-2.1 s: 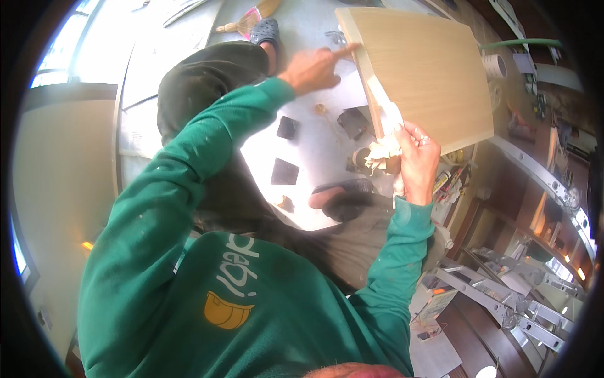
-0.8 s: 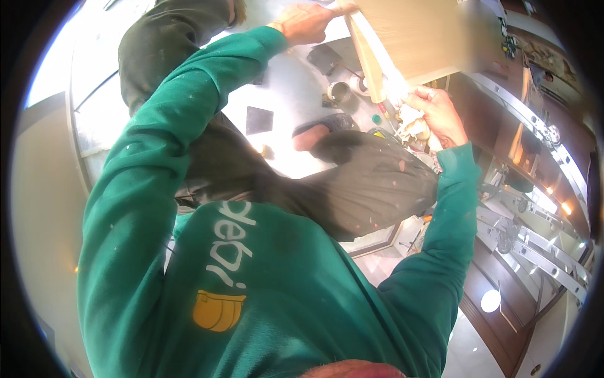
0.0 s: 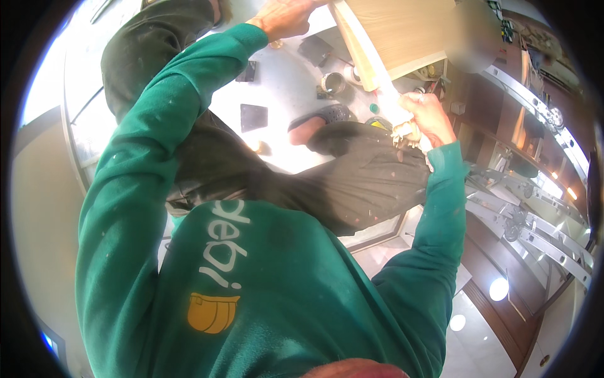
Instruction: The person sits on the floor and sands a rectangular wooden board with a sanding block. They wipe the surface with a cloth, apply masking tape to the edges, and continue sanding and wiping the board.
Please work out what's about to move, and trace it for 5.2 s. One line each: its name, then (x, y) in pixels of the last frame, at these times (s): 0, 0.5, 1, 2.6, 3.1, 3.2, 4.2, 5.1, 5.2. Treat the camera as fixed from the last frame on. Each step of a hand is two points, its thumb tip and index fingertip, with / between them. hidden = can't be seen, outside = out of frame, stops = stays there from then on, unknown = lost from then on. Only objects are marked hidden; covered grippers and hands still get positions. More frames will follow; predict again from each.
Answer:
crumpled wad of masking tape: (408, 133) (391, 122) (388, 122) (388, 124) (387, 127) (387, 127) (386, 126) (372, 125) (370, 121)
long strip of masking tape: (363, 45) (359, 48) (359, 49) (355, 41) (356, 43) (355, 43) (372, 69) (365, 81) (362, 80)
left hand: (297, 16)/outside (298, 17)/outside (299, 16)/outside (299, 21)/outside (329, 79)/(364, 51) (329, 80)/(363, 51) (363, 53)/(374, 46) (379, 77)/(374, 74) (372, 72)/(369, 71)
right hand: (397, 98)/(394, 105) (382, 91)/(385, 103) (378, 90)/(387, 104) (378, 87)/(388, 107) (377, 90)/(388, 110) (377, 90)/(388, 110) (384, 92)/(393, 107) (377, 93)/(382, 106) (376, 89)/(381, 104)

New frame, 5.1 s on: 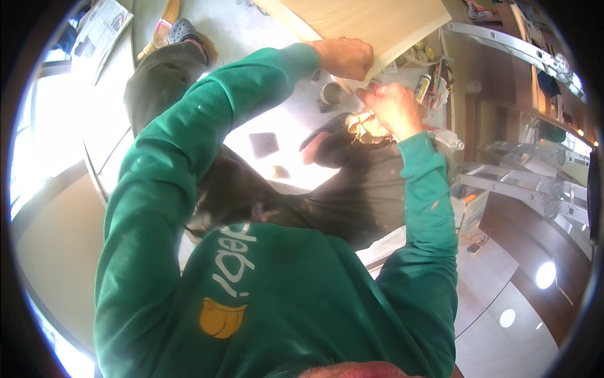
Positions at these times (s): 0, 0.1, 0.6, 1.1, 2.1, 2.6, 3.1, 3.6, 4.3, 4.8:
square metal scraper blade: (263, 145) (263, 145) (263, 145) (263, 145) (263, 145) (263, 145) (263, 145) (263, 145) (274, 144) (274, 128)
crumpled wad of masking tape: (366, 127) (363, 123) (363, 119) (354, 111) (318, 144) (303, 139) (300, 138) (306, 140) (305, 157) (307, 152)
long strip of masking tape: (345, 83) (344, 83) (322, 40) (325, 40) (314, 99) (312, 104) (316, 109) (297, 33) stops
left hand: (360, 75)/(355, 73) (352, 71)/(350, 71) (358, 63)/(350, 63) (362, 54)/(356, 50) (336, 64)/(341, 65) (340, 91)/(365, 68) (324, 90)/(343, 67) (246, 119)/(240, 114) (272, 160)/(271, 134) (261, 122)/(260, 117)
right hand: (361, 92)/(373, 104) (358, 88)/(370, 102) (362, 88)/(373, 94) (356, 83)/(372, 87) (314, 118)/(311, 117) (308, 118)/(310, 103) (307, 115)/(316, 96) (311, 119)/(324, 93) (312, 136)/(311, 130) (310, 132)/(318, 122)

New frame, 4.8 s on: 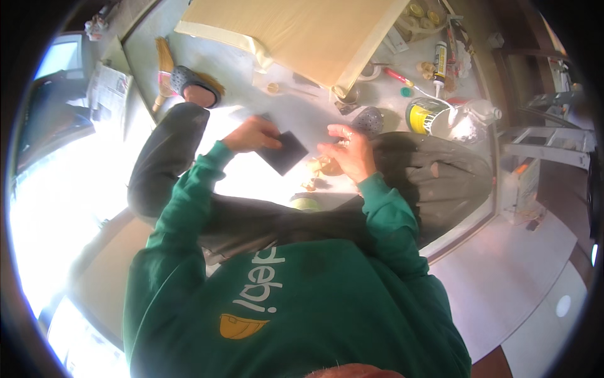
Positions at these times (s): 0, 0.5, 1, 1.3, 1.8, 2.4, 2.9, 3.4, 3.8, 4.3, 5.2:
square metal scraper blade: (284, 152) (453, 161) (484, 127) (404, 85) (375, 80) (373, 76) (368, 75) (368, 77) (367, 74) (368, 81) (444, 73)
crumpled wad of masking tape: (327, 165) (426, 190) (451, 154) (397, 114) (380, 110) (383, 108) (378, 107) (378, 109) (380, 107) (372, 120) (438, 111)
left hand: (276, 145)/(275, 140) (340, 63)/(317, 70) (337, 88)/(318, 86) (315, 91)/(306, 96) (337, 84)/(324, 87) (330, 76)/(329, 83) (332, 74)/(326, 77) (332, 76)/(326, 79) (335, 76)/(328, 74) (362, 102)/(357, 95) (342, 85)/(316, 91)
right hand: (324, 145)/(331, 131) (444, 147)/(436, 139) (473, 123)/(463, 116) (397, 85)/(402, 65) (376, 81)/(388, 61) (379, 79)/(390, 57) (375, 81)/(384, 59) (375, 84)/(385, 60) (377, 83)/(386, 59) (367, 92)/(369, 75) (448, 76)/(448, 63)

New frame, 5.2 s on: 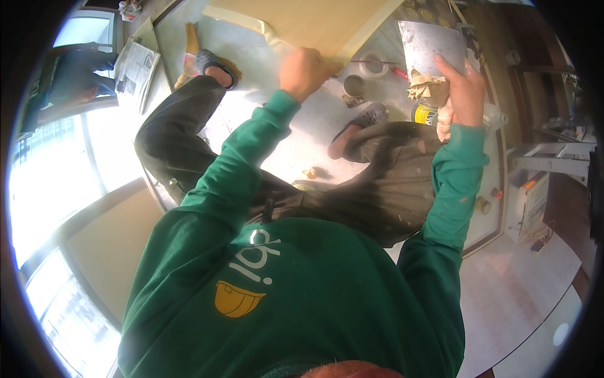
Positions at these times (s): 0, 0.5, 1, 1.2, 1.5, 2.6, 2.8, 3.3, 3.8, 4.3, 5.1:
square metal scraper blade: (431, 52) (366, 98) (289, 129) stops
crumpled wad of masking tape: (429, 91) (386, 131) (321, 147) (328, 134) (307, 122) (286, 89) (294, 103) (348, 134) (374, 113) (375, 110) (381, 114)
long strip of masking tape: (271, 38) (271, 38) (271, 38) (271, 38) (271, 38) (285, 41) (282, 47) (277, 54) (278, 43) (292, 50) (292, 51)
left hand: (341, 67)/(318, 72) (277, 120)/(277, 119) (270, 120)/(268, 124) (278, 113)/(273, 118) (277, 111)/(277, 111) (270, 122)/(272, 122) (261, 120)/(262, 121) (273, 109)/(276, 111) (275, 109)/(280, 105) (323, 107)/(331, 69) (345, 116)/(349, 72)
right hand: (435, 55)/(439, 48) (372, 105)/(369, 95) (309, 130)/(325, 127) (321, 112)/(330, 110) (304, 97)/(314, 83) (285, 67)/(291, 69) (297, 83)/(302, 82) (347, 96)/(350, 100) (363, 75)/(365, 75) (367, 77)/(371, 78) (373, 83)/(372, 84)

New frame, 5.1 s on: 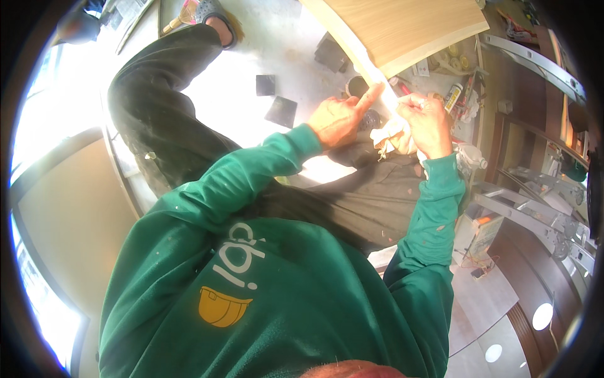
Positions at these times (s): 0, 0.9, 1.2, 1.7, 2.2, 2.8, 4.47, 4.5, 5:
long strip of masking tape: (358, 54) (354, 52) (352, 48) (356, 47) (353, 41) (354, 42) (349, 46) (349, 45) (353, 35)
left hand: (353, 124)/(378, 85) (354, 121)/(378, 84) (351, 114)/(376, 79) (311, 59)/(334, 26) (294, 32)/(318, 3) (277, 21)/outside (251, 76)/(253, 74) (250, 75)/(251, 74) (274, 117)/(282, 100)

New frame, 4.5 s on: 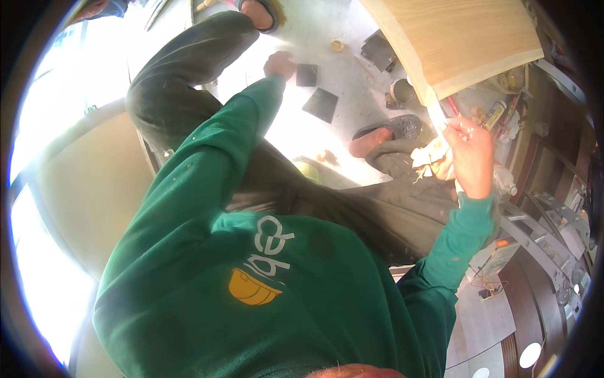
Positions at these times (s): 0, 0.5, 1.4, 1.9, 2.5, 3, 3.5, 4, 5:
square metal scraper blade: (321, 105) (321, 105) (381, 69) (395, 76) (400, 79) (407, 80) (383, 58) (372, 95) (281, 51)
crumpled wad of masking tape: (433, 160) (431, 164) (413, 155) (410, 154) (395, 156) (386, 155) (353, 193) (358, 175) (333, 120)
long strip of masking tape: (411, 62) (410, 61) (404, 36) (402, 32) (404, 35) (402, 36) (390, 25) stops
left hand: (289, 60)/(291, 59) (312, 105)/(321, 89) (374, 67)/(371, 66) (390, 78)/(386, 73) (398, 81)/(393, 74) (407, 87)/(396, 84) (378, 64)/(371, 58) (373, 94)/(408, 77) (271, 39)/(270, 32)
right hand: (447, 127)/(445, 123) (445, 129)/(441, 127) (434, 120)/(435, 124) (433, 119)/(434, 122) (420, 123)/(423, 127) (412, 125)/(417, 124) (367, 159)/(369, 160) (367, 151)/(368, 147) (338, 100)/(341, 97)

